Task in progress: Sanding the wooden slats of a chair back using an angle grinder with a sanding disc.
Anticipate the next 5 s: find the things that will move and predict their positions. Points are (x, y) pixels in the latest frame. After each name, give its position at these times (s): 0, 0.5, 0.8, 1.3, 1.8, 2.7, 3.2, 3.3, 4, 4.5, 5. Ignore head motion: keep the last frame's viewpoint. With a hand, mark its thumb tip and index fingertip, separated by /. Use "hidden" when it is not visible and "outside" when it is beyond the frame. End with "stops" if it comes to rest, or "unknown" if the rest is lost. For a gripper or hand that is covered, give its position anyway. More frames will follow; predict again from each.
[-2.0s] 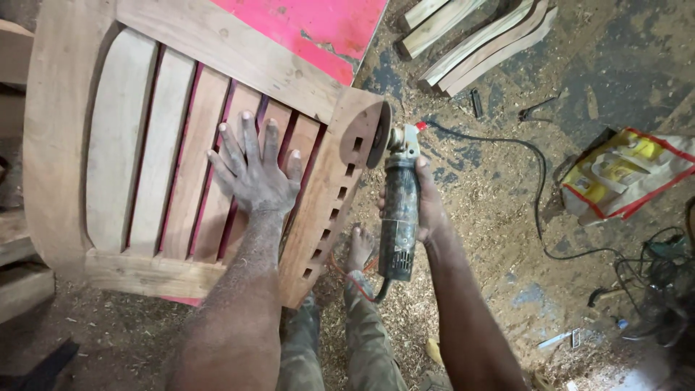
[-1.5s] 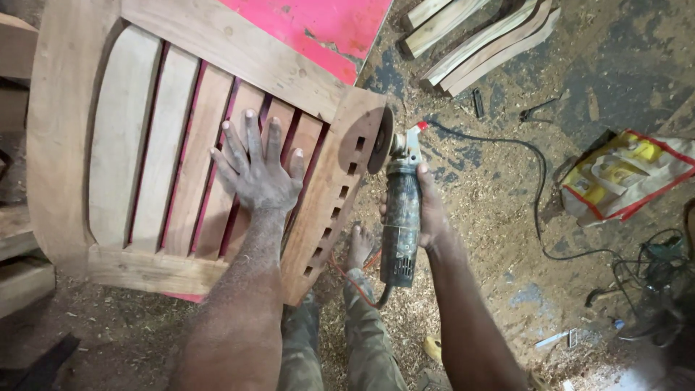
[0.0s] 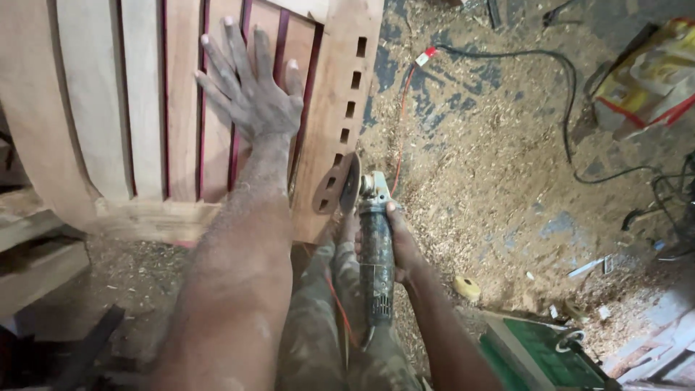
angle grinder with sanding disc: (376, 243) (360, 294) (349, 313) (318, 343) (309, 293) (325, 261) (337, 242) (340, 241) (342, 242) (332, 278) (332, 262)
slatted wooden chair back: (185, 87) (204, 99) (219, 95) (204, 95) (221, 72) (222, 38) (225, 28) (225, 28) (219, 32) (224, 45) (214, 36)
left hand: (291, 65)/(254, 25) (298, 62)/(263, 30) (313, 65)/(276, 32) (321, 121)/(314, 85) (276, 74)/(263, 31) (269, 58)/(250, 17) (280, 61)/(258, 20) (279, 62)/(257, 21) (270, 62)/(254, 21) (266, 64)/(253, 27) (263, 57)/(245, 19)
right hand: (394, 202)/(362, 219) (375, 256)/(346, 272) (368, 277)/(339, 290) (332, 314)/(312, 320) (324, 269)/(308, 266) (327, 242)/(319, 236) (340, 216)/(333, 207) (343, 216)/(335, 206) (342, 218)/(345, 204) (329, 257)/(317, 255) (336, 241)/(322, 236)

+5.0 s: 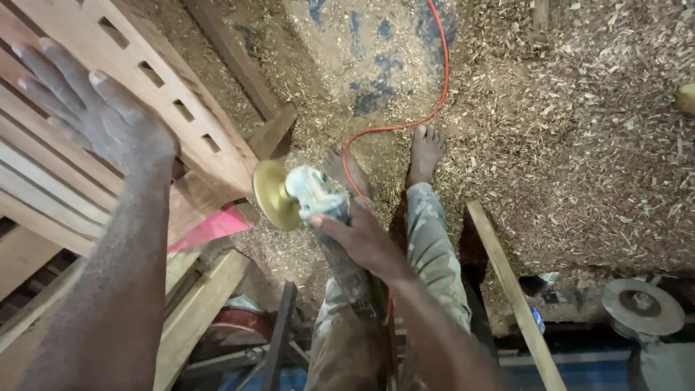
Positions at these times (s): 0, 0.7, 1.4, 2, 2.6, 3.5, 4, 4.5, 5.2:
angle grinder with sanding disc: (336, 237) (291, 142) (322, 200) (350, 248) (321, 200) (205, 37) (378, 157) (353, 141) (266, 81)
slatted wooden chair back: (49, 113) (46, 126) (55, 124) (65, 118) (42, 114) (13, 114) (27, 140) (39, 163) (55, 192)
left hand: (107, 82)/(59, 59) (112, 89)/(62, 62) (108, 83)/(58, 57) (110, 80)/(65, 58) (103, 76)/(53, 46) (106, 97)/(55, 67) (195, 100)/(175, 55) unknown
right hand: (315, 219)/(318, 208) (252, 117)/(271, 111) (292, 181)/(301, 167) (326, 234)/(328, 223) (292, 184)/(302, 165) outside/(191, 18) (363, 121)/(363, 123) (357, 86)/(330, 108) outside/(240, 50)

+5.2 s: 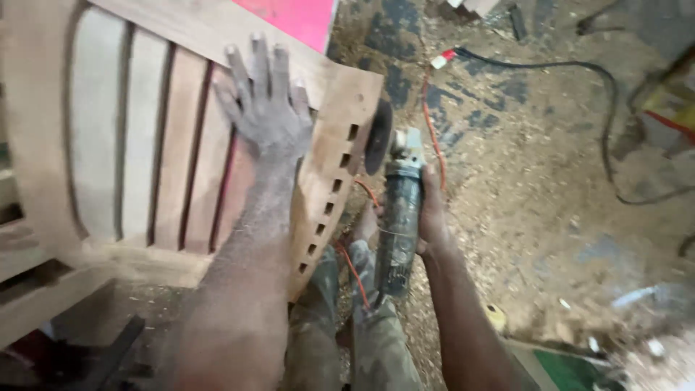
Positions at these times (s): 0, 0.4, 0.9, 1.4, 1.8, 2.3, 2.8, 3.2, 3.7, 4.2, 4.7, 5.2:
angle grinder with sanding disc: (401, 209) (402, 197) (399, 201) (401, 196) (400, 190) (400, 187) (403, 192) (390, 223) (381, 244) (394, 175) (380, 222) (395, 190)
slatted wooden chair back: (182, 152) (184, 137) (182, 132) (180, 128) (181, 124) (178, 123) (180, 123) (180, 121) (195, 117) (211, 112) (209, 107) (206, 121)
left hand: (300, 80)/(280, 42) (301, 77)/(283, 42) (299, 75)/(283, 34) (298, 73)/(282, 33) (295, 70)/(282, 31) (297, 71)/(280, 29) (298, 67)/(284, 33) (304, 74)/(284, 34) (296, 67)/(274, 28) (297, 64)/(272, 25) (296, 60)/(269, 23) (295, 64)/(266, 27)
right hand: (437, 170)/(393, 182) (432, 154)/(390, 169) (428, 154)/(388, 174) (429, 147)/(389, 169) (429, 143)/(389, 162) (429, 138)/(390, 160) (431, 144)/(390, 168) (413, 181)/(377, 201) (400, 210)/(374, 216) (408, 135)/(382, 150) (393, 183)/(369, 194) (413, 148)/(383, 161)

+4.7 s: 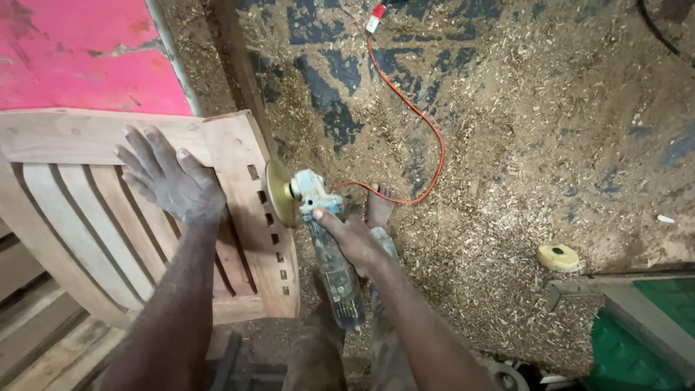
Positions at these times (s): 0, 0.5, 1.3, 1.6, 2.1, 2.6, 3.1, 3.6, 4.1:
angle grinder with sanding disc: (328, 244) (323, 214) (335, 284) (339, 304) (341, 331) (364, 346) (342, 358) (343, 308) (338, 234)
slatted wooden chair back: (128, 226) (132, 237) (145, 239) (150, 239) (160, 238) (190, 252) (171, 223) (165, 222) (151, 220)
left hand: (180, 149)/(147, 128) (180, 153)/(146, 132) (181, 158)/(142, 135) (181, 159)/(144, 135) (180, 153)/(150, 129) (267, 217)/(294, 190) (223, 178)/(197, 153) (219, 181)/(182, 157) (220, 185)/(184, 161)
right hand: (317, 210)/(315, 219) (309, 179)/(309, 187) (325, 261)/(323, 254) (329, 281)/(324, 276) (333, 307)/(330, 295) (370, 316)/(354, 325) (345, 328)/(332, 328) (340, 283)/(332, 284) (332, 205)/(328, 219)

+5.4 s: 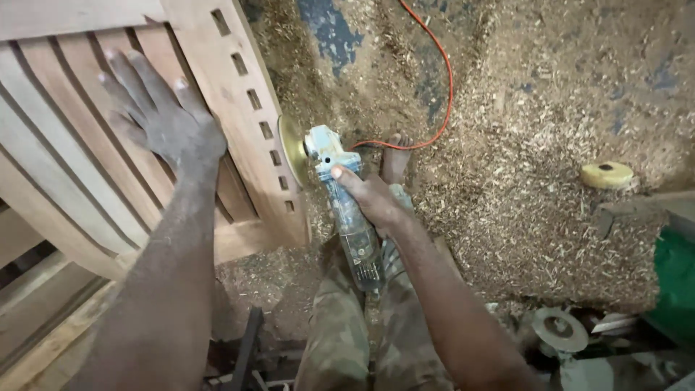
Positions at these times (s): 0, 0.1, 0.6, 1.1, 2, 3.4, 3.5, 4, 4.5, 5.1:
angle grinder with sanding disc: (345, 204) (348, 214) (357, 286) (370, 320) (409, 284) (329, 228) (332, 218) (375, 201) (373, 191) (391, 155)
slatted wooden chair back: (119, 136) (126, 132) (156, 160) (135, 181) (121, 206) (83, 191) (83, 193) (109, 198) (116, 213) (114, 211)
left hand: (177, 76)/(130, 50) (179, 77)/(133, 52) (184, 87)/(137, 63) (251, 102)/(155, 85) (264, 220)/(209, 189) (184, 103)/(128, 84) (184, 104)/(129, 86) (188, 105)/(135, 88) (176, 98)/(141, 91) (173, 100)/(129, 87)
right hand: (335, 169)/(330, 183) (340, 182)/(334, 196) (350, 261)/(346, 261) (373, 288)/(357, 298) (428, 257)/(399, 263) (346, 187)/(317, 214) (347, 175)/(321, 196) (381, 148)/(355, 176) (370, 144)/(350, 168) (371, 110)/(368, 141)

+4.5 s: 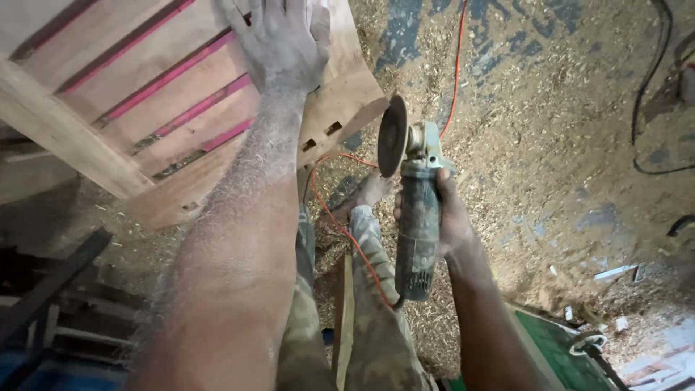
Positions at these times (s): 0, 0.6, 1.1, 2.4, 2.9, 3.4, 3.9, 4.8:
angle grinder with sanding disc: (418, 206) (439, 187) (390, 204) (425, 201) (448, 182) (396, 210) (388, 282) (383, 297)
slatted wooden chair back: (163, 54) (167, 51) (175, 42) (171, 43) (173, 44) (196, 39) (214, 56) (220, 63)
left hand: (319, 8)/outside (317, 8)/outside (317, 14)/outside outside outside (318, 8)/outside (346, 121)/(347, 53) (376, 79)/(383, 26)
right hand: (449, 171)/(406, 176) (456, 146)/(423, 163) (425, 173)/(381, 179) (443, 166)/(415, 176) (456, 144)/(428, 160) (421, 176)/(389, 180) (420, 260)/(389, 254) (415, 287)/(385, 273)

